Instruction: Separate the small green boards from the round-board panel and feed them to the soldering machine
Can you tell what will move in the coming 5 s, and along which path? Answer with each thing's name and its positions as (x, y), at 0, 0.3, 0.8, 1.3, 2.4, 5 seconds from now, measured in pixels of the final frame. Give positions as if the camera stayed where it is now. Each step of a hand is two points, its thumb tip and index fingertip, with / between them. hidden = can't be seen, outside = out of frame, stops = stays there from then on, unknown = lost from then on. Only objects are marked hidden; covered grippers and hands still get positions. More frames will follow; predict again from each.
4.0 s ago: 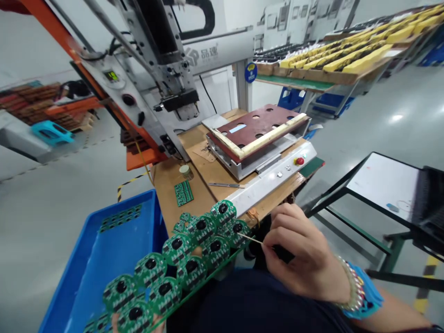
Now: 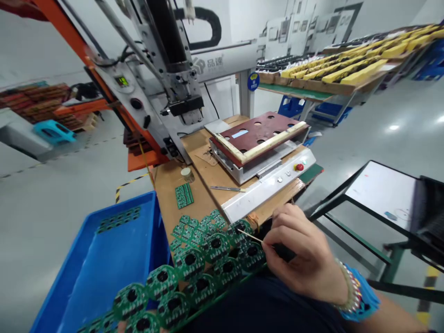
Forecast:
thin wooden toothpick: (251, 236) (253, 236) (258, 235) (244, 247) (237, 251) hidden
right hand: (270, 243)/(267, 250) (272, 243)/(270, 250) (274, 242)/(274, 249) (263, 249)/(260, 256) (256, 254)/(251, 262) unknown

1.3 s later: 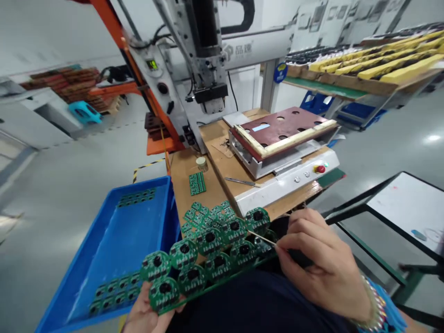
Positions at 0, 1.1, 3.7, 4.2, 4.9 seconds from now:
green panel of round circuit boards: (213, 254) (213, 258) hidden hidden (233, 244)
thin wooden toothpick: (262, 238) (254, 241) hidden hidden (237, 254)
right hand: (281, 243)/(279, 249) (273, 247)/(269, 254) unknown

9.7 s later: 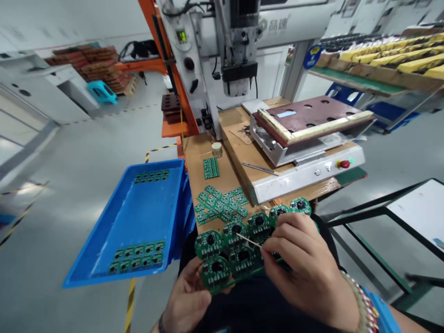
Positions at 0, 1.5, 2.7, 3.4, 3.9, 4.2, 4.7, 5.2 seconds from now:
green panel of round circuit boards: (261, 238) (259, 237) (266, 245) stops
thin wooden toothpick: (249, 240) (252, 245) (230, 252) (230, 253) (231, 254) (230, 254) (230, 258) (234, 254)
left hand: (207, 295)/(200, 260) (204, 296)/(198, 260) (218, 307)/(217, 257) (220, 309)/(221, 257) (221, 307)/(221, 257) (221, 308)/(221, 257) (220, 308)/(219, 258) (216, 308)/(215, 259)
right hand: (267, 246)/(264, 255) (270, 250)/(267, 261) (246, 257)/(245, 268) (247, 260)/(245, 271) (247, 260)/(247, 273) (246, 259)/(245, 272) (246, 265)/(246, 280) (250, 260)/(249, 273)

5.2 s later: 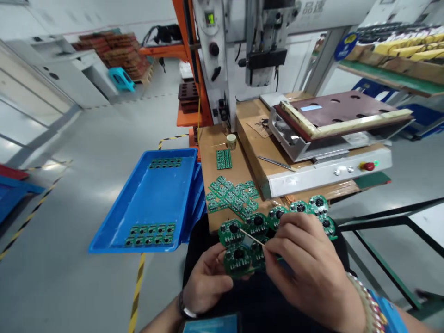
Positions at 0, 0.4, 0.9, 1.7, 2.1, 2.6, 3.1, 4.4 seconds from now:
right hand: (269, 245)/(267, 257) (269, 246)/(268, 258) (267, 244)/(267, 256) (268, 244)/(268, 256) (270, 245)/(269, 257) (269, 245)/(269, 258) (269, 245)/(268, 257) (259, 249)/(261, 263)

